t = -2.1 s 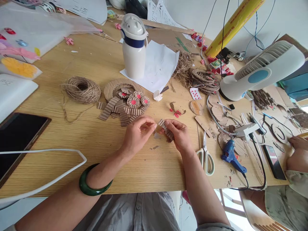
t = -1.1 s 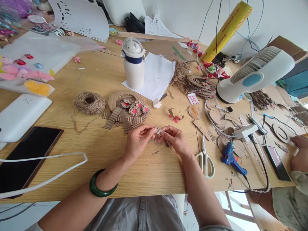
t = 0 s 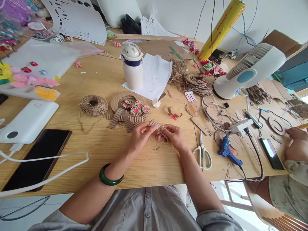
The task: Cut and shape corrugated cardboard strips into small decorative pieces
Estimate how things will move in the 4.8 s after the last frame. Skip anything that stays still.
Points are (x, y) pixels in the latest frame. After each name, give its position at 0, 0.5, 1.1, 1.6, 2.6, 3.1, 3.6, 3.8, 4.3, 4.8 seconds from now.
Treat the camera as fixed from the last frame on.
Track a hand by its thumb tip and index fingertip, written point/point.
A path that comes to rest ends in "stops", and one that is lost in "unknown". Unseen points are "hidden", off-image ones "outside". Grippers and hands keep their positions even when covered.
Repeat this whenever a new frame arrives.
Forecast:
corrugated cardboard strip: (157, 127) (158, 133) (158, 146) (156, 152) (158, 153) (158, 155) (159, 156) (159, 158) (158, 158) (157, 154)
white-handled scissors: (202, 152) (202, 152) (202, 152) (201, 148) (180, 187) (179, 188) (178, 188) (176, 185) (176, 186) (192, 151)
left hand: (156, 125)/(155, 128) (157, 127)/(157, 130) (162, 146)/(165, 146) (156, 152)/(162, 152) (156, 155)/(152, 164) (155, 156)/(154, 162) (157, 158)/(155, 166) (159, 160)/(157, 168) (157, 157)/(153, 169) (156, 156)/(152, 167)
right hand: (161, 128)/(160, 130) (163, 143)/(163, 141) (174, 157)/(170, 155) (200, 158)/(198, 146) (192, 207)/(164, 178) (190, 204)/(163, 180) (187, 201)/(162, 178) (185, 196)/(161, 176) (183, 198)/(160, 177) (190, 156)/(191, 145)

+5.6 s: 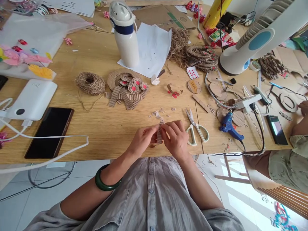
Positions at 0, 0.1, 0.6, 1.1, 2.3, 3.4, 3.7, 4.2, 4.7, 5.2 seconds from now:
corrugated cardboard strip: (159, 135) (158, 136) (157, 130) (159, 131) (158, 127) (159, 130) (167, 125) (167, 128) (168, 129) (170, 125)
left hand: (161, 126)/(161, 134) (161, 124)/(160, 133) (158, 120)/(160, 125) (158, 120)/(162, 123) (159, 121)/(161, 124) (161, 123)/(166, 132) (163, 126)/(164, 130) (162, 127)/(163, 132) (160, 126)/(161, 126) (164, 132)/(163, 127)
right hand: (162, 128)/(159, 128) (161, 129)/(158, 128) (161, 131)/(157, 130) (173, 122)/(169, 116) (160, 127)/(158, 127) (166, 120)/(166, 127) (175, 120)/(173, 130) (166, 128)/(166, 131) (165, 129)/(166, 136) (165, 129)/(164, 133)

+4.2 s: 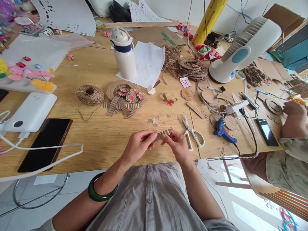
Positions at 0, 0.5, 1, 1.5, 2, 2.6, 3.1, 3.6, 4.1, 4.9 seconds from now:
corrugated cardboard strip: (163, 134) (164, 135) (165, 132) (163, 133) (164, 131) (163, 130) (162, 134) (162, 131) (156, 130) (151, 130)
left hand: (158, 133)/(160, 138) (156, 133)/(158, 133) (160, 139)/(160, 134) (154, 133)/(155, 135) (157, 134)/(158, 136) (158, 137)/(158, 135) (154, 135)/(156, 137) (158, 134)/(161, 138) (160, 133)/(161, 132) (158, 133)/(157, 131)

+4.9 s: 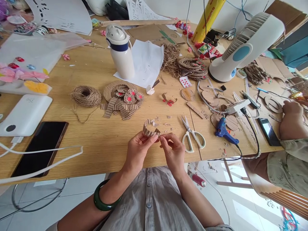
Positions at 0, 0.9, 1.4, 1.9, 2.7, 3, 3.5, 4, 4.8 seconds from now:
left hand: (158, 135)/(156, 133) (155, 133)/(153, 129) (160, 136)/(160, 138) (158, 137)/(158, 138) (159, 135)/(157, 141) (160, 136)/(159, 140) (159, 135)/(159, 136) (156, 134)/(156, 137) (157, 137)/(158, 140)
right hand: (160, 137)/(159, 140) (167, 132)/(162, 136) (162, 135)/(164, 134) (160, 138)/(158, 138) (166, 133)/(165, 133) (163, 134)/(162, 139) (164, 133)/(164, 136) (167, 133)/(167, 132) (161, 137)/(157, 136)

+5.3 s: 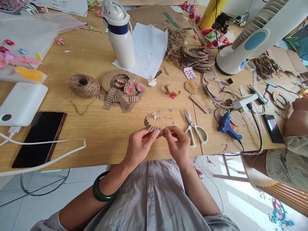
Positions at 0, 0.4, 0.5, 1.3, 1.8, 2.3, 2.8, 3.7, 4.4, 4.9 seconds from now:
corrugated cardboard strip: (152, 128) (151, 127) (151, 127) (167, 124) (162, 131) (165, 127) (164, 128) (161, 128) (151, 127) (151, 129)
left hand: (159, 131)/(161, 133) (159, 129)/(160, 133) (159, 129)/(160, 134) (159, 134)/(161, 130) (154, 129)/(156, 130) (156, 132)/(160, 131) (155, 131)/(158, 131) (160, 131)/(160, 131) (159, 129)/(155, 128) (159, 132)/(154, 132)
right hand: (166, 129)/(163, 134) (162, 131)/(161, 125) (162, 131)/(161, 128) (161, 133)/(160, 132) (162, 131)/(160, 133) (161, 132)/(160, 132) (163, 131)/(162, 132) (163, 133)/(163, 130) (165, 132)/(162, 133) (168, 130)/(165, 135)

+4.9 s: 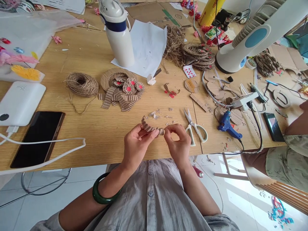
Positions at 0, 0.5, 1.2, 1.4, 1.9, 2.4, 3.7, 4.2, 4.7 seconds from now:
corrugated cardboard strip: (151, 128) (148, 126) (164, 125) (164, 126) (163, 125) (164, 125) (154, 128) (152, 127) (156, 130)
left hand: (158, 131)/(153, 131) (157, 129)/(152, 124) (157, 134)/(159, 129) (156, 134)/(159, 131) (155, 134)/(160, 131) (154, 129)/(155, 131) (158, 128)/(159, 129) (157, 128)/(157, 131) (159, 133)/(163, 133)
right hand: (167, 129)/(165, 134) (160, 132)/(161, 132) (161, 133)/(160, 131) (160, 133)/(159, 131) (160, 132)/(160, 130) (171, 127)/(169, 129) (164, 130)/(163, 132) (168, 132)/(165, 129) (163, 131)/(161, 131)

